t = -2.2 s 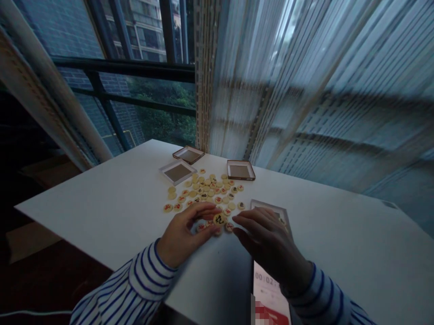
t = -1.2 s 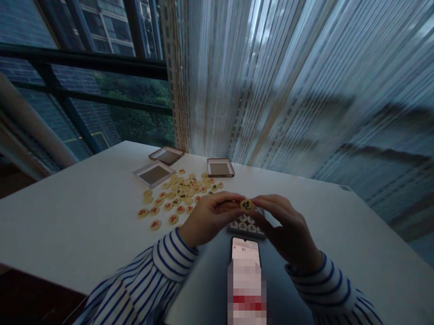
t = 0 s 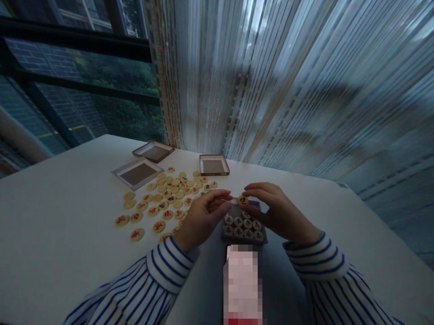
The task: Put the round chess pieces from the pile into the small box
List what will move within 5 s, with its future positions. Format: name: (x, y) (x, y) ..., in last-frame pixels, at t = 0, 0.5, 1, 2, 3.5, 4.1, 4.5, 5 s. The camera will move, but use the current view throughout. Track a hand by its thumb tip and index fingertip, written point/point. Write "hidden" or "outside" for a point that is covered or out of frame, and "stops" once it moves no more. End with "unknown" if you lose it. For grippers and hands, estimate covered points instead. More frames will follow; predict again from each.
round chess piece with black character: (243, 200) (241, 206) (241, 208) (237, 211) stops
left hand: (233, 205)/(231, 194) (229, 210)/(229, 199) (233, 211)/(232, 201) (229, 209)/(230, 205) (229, 208)/(230, 204) (203, 188)/(207, 189) (197, 183)/(196, 183) (215, 207)/(215, 203)
right hand: (243, 208)/(242, 197) (242, 209)/(241, 203) (241, 212)/(240, 206) (238, 214)/(235, 207) (240, 213)/(235, 209) (253, 192)/(249, 195) (250, 195)/(247, 198) (247, 197)/(244, 195)

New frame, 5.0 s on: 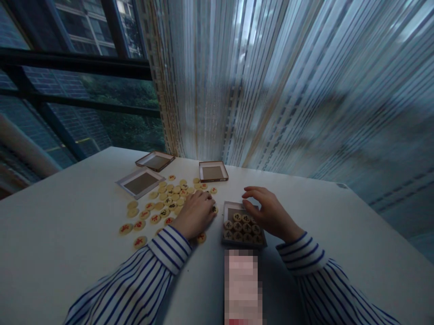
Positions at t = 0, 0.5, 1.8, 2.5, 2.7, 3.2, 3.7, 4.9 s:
round chess piece with black character: (214, 211) (215, 210) (226, 208) (226, 207) (226, 207) (226, 209) (228, 207) (231, 205)
left hand: (215, 213)/(215, 209) (215, 212)/(214, 209) (229, 215)/(226, 203) (224, 214)/(227, 199) (225, 214)/(226, 200) (226, 216)/(226, 203) (226, 213)/(227, 200) (221, 205)/(221, 202)
right hand: (245, 202)/(242, 200) (244, 205)/(239, 200) (232, 214)/(229, 207) (233, 214)/(229, 206) (233, 215)/(229, 206) (233, 216)/(228, 206) (233, 216)/(229, 206) (232, 212)/(231, 203)

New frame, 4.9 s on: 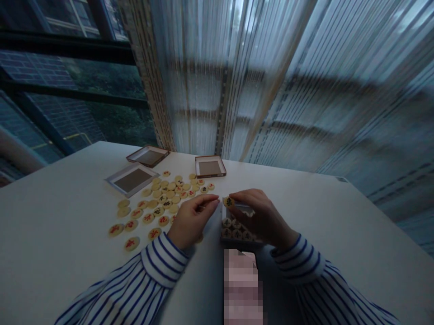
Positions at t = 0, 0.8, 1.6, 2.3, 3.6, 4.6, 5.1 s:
round chess piece with black character: (229, 202) (230, 210) (228, 211) stops
left hand: (218, 202)/(219, 199) (217, 206)/(219, 203) (217, 208)/(221, 205) (217, 209)/(221, 205) (211, 199)/(211, 206) (183, 185)/(184, 185) (179, 194)/(181, 185)
right hand: (230, 210)/(229, 200) (231, 214)/(228, 207) (229, 215)/(226, 210) (230, 215)/(227, 210) (242, 196)/(240, 199) (247, 189)/(243, 185) (234, 199)/(230, 195)

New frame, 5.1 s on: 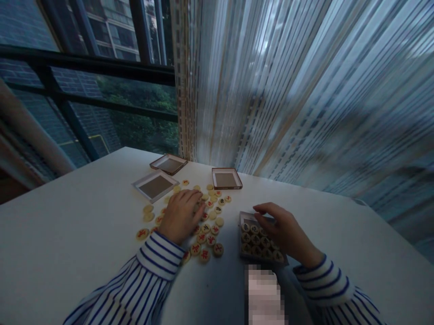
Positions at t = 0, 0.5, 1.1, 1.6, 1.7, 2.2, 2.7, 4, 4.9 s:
round chess piece with black character: (221, 201) (222, 201) (224, 198) (223, 204) (225, 206) (247, 206) (248, 209) (247, 218) (248, 219)
left hand: (203, 204)/(203, 196) (209, 210)/(211, 203) (209, 205)/(211, 200) (218, 205)/(221, 200) (221, 206)/(223, 200) (246, 205)/(244, 201) (245, 207)/(243, 204) (237, 209)/(236, 206) (237, 209)/(236, 207)
right hand: (256, 214)/(251, 210) (225, 205)/(223, 202) (223, 202)/(220, 197) (226, 210)/(222, 201) (227, 212)/(222, 202) (248, 212)/(246, 203) (248, 215)/(246, 205) (247, 220)/(243, 215) (252, 220)/(249, 217)

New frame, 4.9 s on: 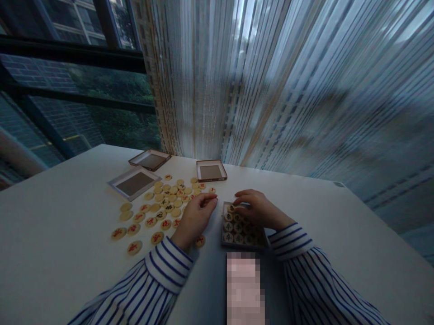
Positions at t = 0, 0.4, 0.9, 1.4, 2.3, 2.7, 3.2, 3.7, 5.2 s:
left hand: (217, 200)/(218, 197) (218, 200)/(218, 198) (217, 200)/(218, 198) (218, 200)/(218, 198) (218, 201)/(219, 198) (224, 208)/(224, 204) (229, 214)/(229, 208) (229, 212)/(229, 207) (164, 317)/(167, 274)
right hand: (235, 209)/(232, 206) (235, 210)/(233, 209) (232, 210)/(233, 209) (232, 209)/(231, 209) (232, 208)/(232, 207) (252, 201)/(251, 205) (263, 223)/(258, 218) (265, 220)/(261, 216) (193, 286)/(182, 258)

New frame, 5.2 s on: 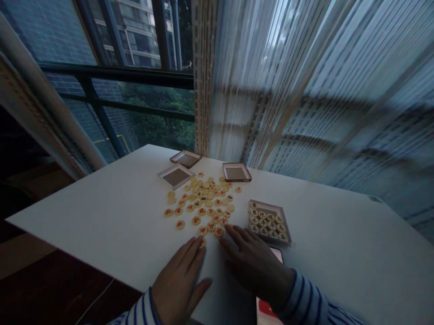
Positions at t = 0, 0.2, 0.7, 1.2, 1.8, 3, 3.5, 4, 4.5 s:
left hand: (205, 278)/(207, 248) (205, 275)/(204, 246) (205, 268)/(204, 240) (193, 245)/(186, 223) (185, 223)/(180, 206) (176, 174)/(178, 173) stops
right hand: (228, 260)/(218, 238) (226, 255)/(217, 235) (225, 250)/(217, 230) (230, 237)/(221, 217) (229, 224)/(223, 213) (208, 178)/(203, 175) (208, 179)/(208, 177) (207, 177)/(208, 178) (216, 177)/(213, 182)

